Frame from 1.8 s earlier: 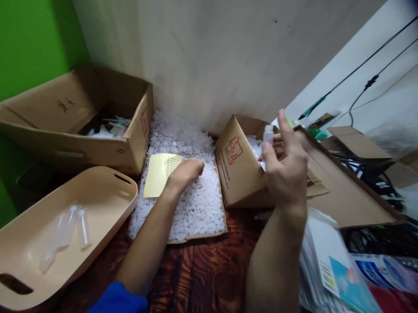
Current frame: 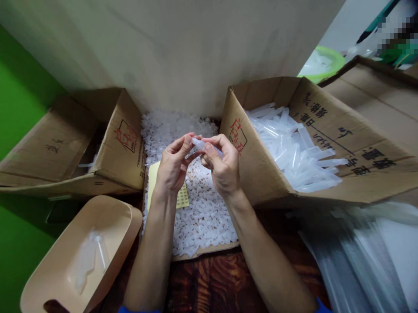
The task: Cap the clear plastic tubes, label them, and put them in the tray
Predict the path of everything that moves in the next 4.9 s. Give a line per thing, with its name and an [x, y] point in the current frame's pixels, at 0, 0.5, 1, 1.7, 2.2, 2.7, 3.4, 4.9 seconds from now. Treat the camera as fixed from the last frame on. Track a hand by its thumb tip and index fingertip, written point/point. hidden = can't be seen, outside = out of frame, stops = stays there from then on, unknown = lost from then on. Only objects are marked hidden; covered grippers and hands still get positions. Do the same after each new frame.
clear plastic tube: [208, 148] [204, 149] [211, 146] [202, 147] [199, 147] [187, 151] [186, 161] [175, 174]
small white cap: hidden hidden hidden [183, 139] [185, 141] [175, 149] hidden hidden
left hand: [194, 138]/[193, 137] [193, 141]/[193, 138] [192, 171]/[193, 171] [184, 133]/[182, 134] [184, 132]/[184, 126] [175, 138]/[162, 109] [142, 122]/[160, 121] [102, 133]/[126, 135]
right hand: [203, 141]/[205, 147] [203, 137]/[205, 152] [205, 142]/[205, 143] [198, 147]/[193, 143] [194, 146]/[195, 144] [186, 148]/[190, 153] [181, 151]/[187, 166] [162, 173]/[168, 173]

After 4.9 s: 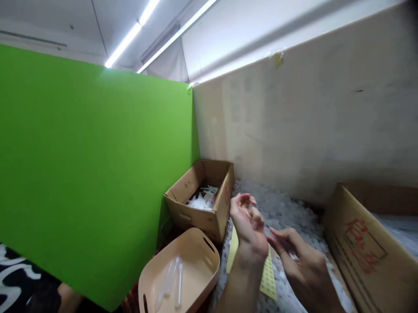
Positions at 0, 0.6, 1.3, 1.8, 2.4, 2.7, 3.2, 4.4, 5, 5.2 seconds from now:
yellow sticker sheet: [263, 270] [263, 270] [256, 260] [280, 255] [290, 206] [301, 213] [306, 209] [330, 211] [332, 213] [333, 217]
clear plastic tube: [281, 243] [292, 232] [300, 239] [325, 241] [341, 247] [347, 247] [349, 243] [356, 244] [360, 246] [363, 250]
left hand: [242, 191]/[251, 196] [268, 200]/[273, 202] [264, 230]/[269, 231] [293, 222]/[301, 224] [305, 224]/[310, 225] [307, 223]/[308, 225] [308, 222]/[315, 222] [313, 221]/[318, 220] stops
right hand: [270, 236]/[270, 239] [288, 229]/[293, 235] [287, 231]/[288, 232] [300, 226]/[298, 231] [307, 225]/[303, 226] [311, 225]/[306, 225] [310, 223]/[306, 224] [315, 224]/[310, 223] [319, 226]/[310, 221] [322, 226]/[311, 221]

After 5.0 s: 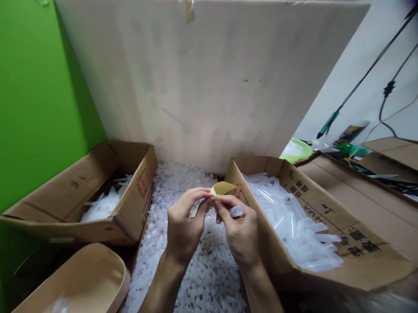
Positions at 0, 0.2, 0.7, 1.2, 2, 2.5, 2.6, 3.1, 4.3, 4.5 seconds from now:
clear plastic tube: [235, 211] [237, 214] [237, 216] [234, 212] [220, 212] stops
left hand: [209, 200]/[213, 199] [209, 200]/[214, 200] [209, 199]/[213, 200] [208, 199]/[210, 202] [221, 207]/[223, 213] [224, 209]/[225, 216] stops

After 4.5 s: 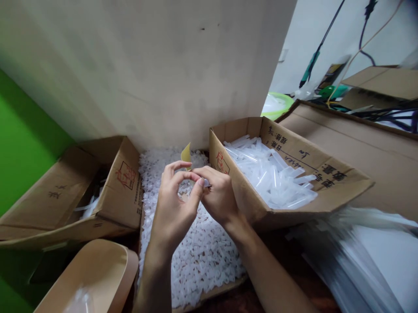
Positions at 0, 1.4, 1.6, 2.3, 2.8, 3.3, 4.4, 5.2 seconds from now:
yellow sticker sheet: [186, 155] [179, 175] [169, 175] [174, 237] stops
clear plastic tube: [205, 183] outside [82, 283] stops
clear plastic tube: hidden hidden hidden hidden [270, 160] [197, 168] [193, 179] [198, 172]
left hand: [200, 179]/[201, 182] [164, 170]/[164, 165] [150, 171]/[153, 167] [188, 196]/[186, 191] [200, 197]/[197, 191] [160, 177]/[166, 169] [183, 177]/[183, 177] [187, 182]/[188, 182]
right hand: [196, 178]/[186, 178] outside [83, 309]/[76, 312] [264, 202]/[267, 204] [265, 171]/[265, 163] [192, 173]/[183, 163] [191, 181]/[187, 181] [195, 173]/[191, 168]

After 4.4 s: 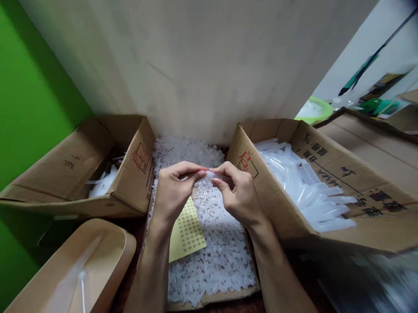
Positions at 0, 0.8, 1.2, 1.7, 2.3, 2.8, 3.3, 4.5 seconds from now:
yellow sticker sheet: [185, 231] [185, 231] [185, 231] [185, 231] [185, 231] [185, 231] [181, 215] [211, 187]
clear plastic tube: [217, 176] [222, 169] [213, 173] [214, 176] [212, 178] [214, 176] [219, 172] [229, 175]
left hand: [207, 171]/[207, 171] [203, 177]/[204, 177] [201, 165]/[205, 176] [202, 171]/[194, 186] [200, 171]/[196, 191] [202, 172]/[201, 177] [186, 184]/[189, 187] [210, 164]/[214, 167]
right hand: [213, 178]/[210, 177] [218, 169]/[214, 163] [208, 174]/[201, 170] [204, 175]/[202, 177] [204, 178]/[202, 176] [205, 170]/[204, 177] [211, 173]/[208, 177] [210, 169]/[206, 168]

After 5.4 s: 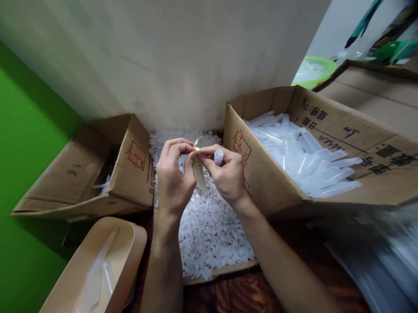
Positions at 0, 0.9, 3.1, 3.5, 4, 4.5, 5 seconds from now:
yellow sticker sheet: [199, 169] [186, 138] [177, 217] [181, 216] stops
clear plastic tube: [218, 157] [212, 161] [106, 274] hidden hidden hidden hidden
clear plastic tube: hidden hidden hidden hidden [288, 125] [194, 159] [196, 160]
small white cap: hidden hidden hidden hidden hidden [179, 158] [187, 161]
left hand: [194, 151]/[197, 154] [207, 155]/[208, 159] [172, 183]/[178, 181] [228, 193]/[225, 185] [211, 176]/[212, 175] [179, 161]/[178, 153] [188, 160]/[186, 157]

